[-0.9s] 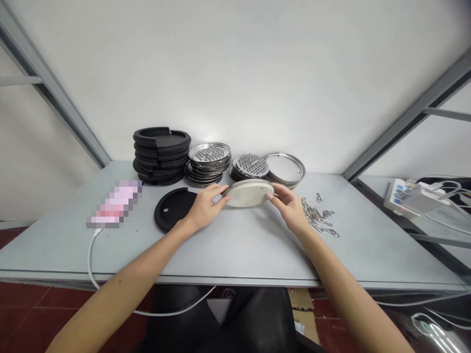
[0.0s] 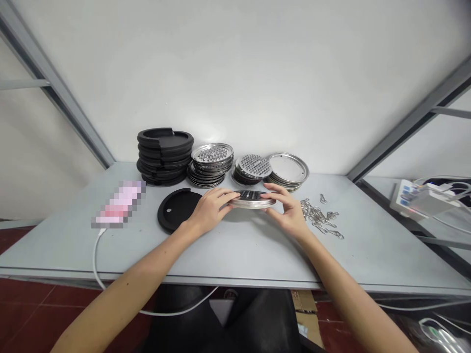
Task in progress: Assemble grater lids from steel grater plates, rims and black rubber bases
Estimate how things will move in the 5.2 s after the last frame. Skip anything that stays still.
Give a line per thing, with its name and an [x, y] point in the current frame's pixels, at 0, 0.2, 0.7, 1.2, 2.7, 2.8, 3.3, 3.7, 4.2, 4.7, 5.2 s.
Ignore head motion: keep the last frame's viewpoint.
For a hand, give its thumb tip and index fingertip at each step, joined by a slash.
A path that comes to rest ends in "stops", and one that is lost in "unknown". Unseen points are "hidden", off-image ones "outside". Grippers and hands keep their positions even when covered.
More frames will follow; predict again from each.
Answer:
left hand: [231, 205]/[240, 196] [231, 206]/[238, 197] [233, 205]/[237, 195] [236, 203]/[237, 190] [229, 204]/[236, 196] [229, 204]/[236, 196] [238, 219]/[240, 200] [240, 217]/[240, 200] [240, 219]/[240, 203] [239, 220]/[240, 204] [239, 221]/[240, 210]
right hand: [264, 207]/[261, 197] [260, 211]/[255, 195] [264, 205]/[261, 194] [264, 206]/[262, 196] [256, 216]/[252, 199] [256, 215]/[252, 200] [253, 217]/[248, 204] [252, 218]/[247, 205] [252, 219]/[249, 207] [252, 220]/[248, 214] [250, 227]/[246, 214]

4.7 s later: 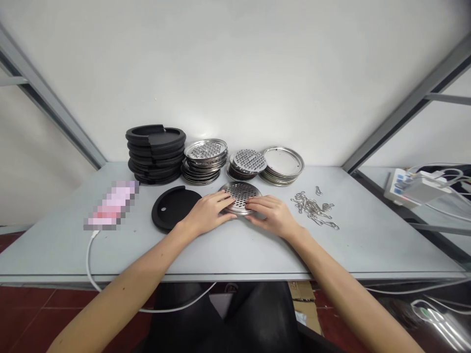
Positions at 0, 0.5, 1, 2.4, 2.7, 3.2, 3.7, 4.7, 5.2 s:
round steel grater lid with rim: [239, 198] [238, 200] [241, 207] [241, 207] [241, 207] [245, 196] [243, 193] [246, 186] [246, 191]
left hand: [234, 216]/[236, 200] [235, 217]/[236, 206] [236, 219]/[238, 210] [234, 230]/[236, 200] [236, 228]/[236, 201] [235, 208]/[234, 193] [229, 200]/[230, 192] [225, 194]/[226, 189] [224, 197]/[229, 189]
right hand: [247, 216]/[243, 210] [246, 222]/[241, 210] [249, 209]/[247, 193] [248, 208]/[245, 196] [249, 207]/[246, 195] [259, 203]/[255, 185] [264, 196]/[261, 187] [263, 194]/[263, 185] [264, 194]/[265, 182]

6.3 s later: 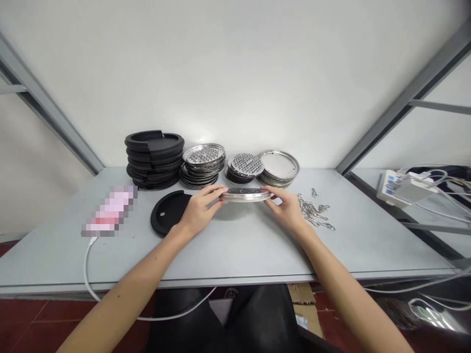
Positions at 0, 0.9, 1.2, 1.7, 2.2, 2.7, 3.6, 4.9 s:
round steel grater lid with rim: [245, 195] [238, 201] [241, 201] [242, 209] [239, 209] [239, 211] [239, 210] [237, 214]
black rubber base: [174, 214] [180, 213] [201, 216] [229, 210] [228, 210] [229, 213] [228, 212] [232, 216]
left hand: [222, 200]/[228, 190] [187, 228]/[186, 197] [212, 231]/[208, 198] [233, 220]/[228, 193] [229, 222]/[227, 193] [224, 238]/[228, 205] [220, 232]/[222, 197] [226, 238]/[227, 194]
right hand: [266, 198]/[261, 189] [259, 209]/[252, 197] [263, 206]/[255, 194] [264, 213]/[254, 206] [263, 217]/[257, 194] [256, 231]/[252, 197] [258, 230]/[251, 199] [254, 236]/[246, 203]

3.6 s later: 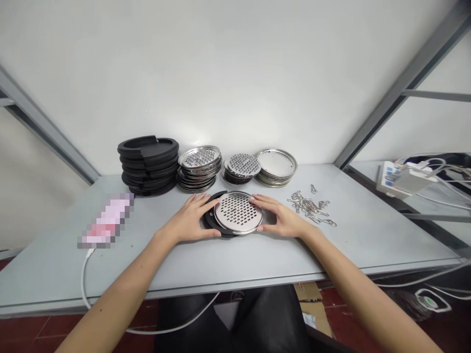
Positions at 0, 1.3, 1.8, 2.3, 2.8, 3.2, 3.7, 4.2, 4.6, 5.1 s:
round steel grater lid with rim: [238, 212] [236, 215] [237, 216] [237, 216] [238, 215] [236, 215] [237, 204] [238, 196] [240, 201] [237, 206]
black rubber base: [227, 215] [230, 219] [231, 219] [232, 218] [232, 218] [232, 217] [233, 207] [236, 205] [238, 207] [235, 210]
left hand: [220, 236]/[220, 200] [226, 242]/[225, 196] [226, 242]/[226, 201] [227, 241]/[226, 210] [227, 241]/[226, 210] [226, 238]/[220, 192] [226, 224]/[231, 207] [212, 206]/[218, 194] [217, 210]/[221, 198] [223, 216]/[222, 200]
right hand: [258, 231]/[250, 199] [255, 237]/[245, 204] [254, 238]/[245, 203] [256, 235]/[245, 203] [256, 237]/[245, 203] [254, 236]/[246, 203] [255, 224]/[251, 195] [263, 205]/[260, 193] [264, 205]/[262, 196] [262, 210]/[258, 201]

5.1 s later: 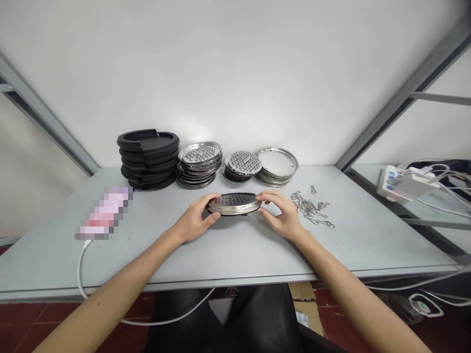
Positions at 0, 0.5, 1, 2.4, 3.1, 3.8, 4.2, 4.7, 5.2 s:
round steel grater lid with rim: [235, 203] [234, 206] [231, 205] [231, 209] [215, 211] [184, 213] [162, 209] [155, 210] [155, 210]
black rubber base: [233, 207] [232, 207] [229, 205] [229, 208] [215, 210] [184, 211] [162, 208] [157, 208] [157, 208]
left hand: [221, 212]/[221, 197] [225, 228]/[226, 201] [218, 220]/[229, 204] [216, 226]/[229, 211] [221, 226]/[219, 195] [191, 228]/[183, 197] [166, 225]/[165, 193] [215, 206]/[219, 199] [220, 208]/[226, 206]
right hand: [260, 209]/[257, 199] [260, 209]/[254, 201] [275, 192]/[259, 182] [265, 199]/[257, 189] [252, 224]/[239, 207] [253, 212]/[247, 206] [253, 210]/[247, 207] [258, 208]/[249, 207] [273, 181]/[268, 177]

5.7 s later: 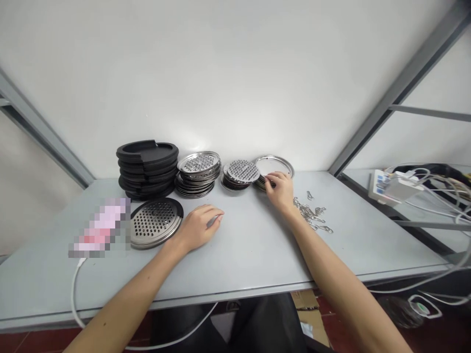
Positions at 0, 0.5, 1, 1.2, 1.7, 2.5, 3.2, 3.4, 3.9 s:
shallow steel rim dish: [273, 169] [275, 166] [276, 166] [277, 166] [288, 158] [231, 215] stops
left hand: [221, 217]/[226, 216] [221, 219]/[226, 220] [222, 220]/[227, 221] [222, 221]/[227, 221] [219, 215]/[224, 209] [227, 226]/[228, 206] [226, 240]/[227, 212] stops
right hand: [267, 179]/[263, 179] [271, 176]/[266, 176] [272, 176]/[269, 176] [276, 173]/[272, 175] [320, 168]/[312, 165] [241, 234]/[237, 236] [253, 185]/[251, 183] [254, 184]/[251, 183] [258, 180]/[253, 178]

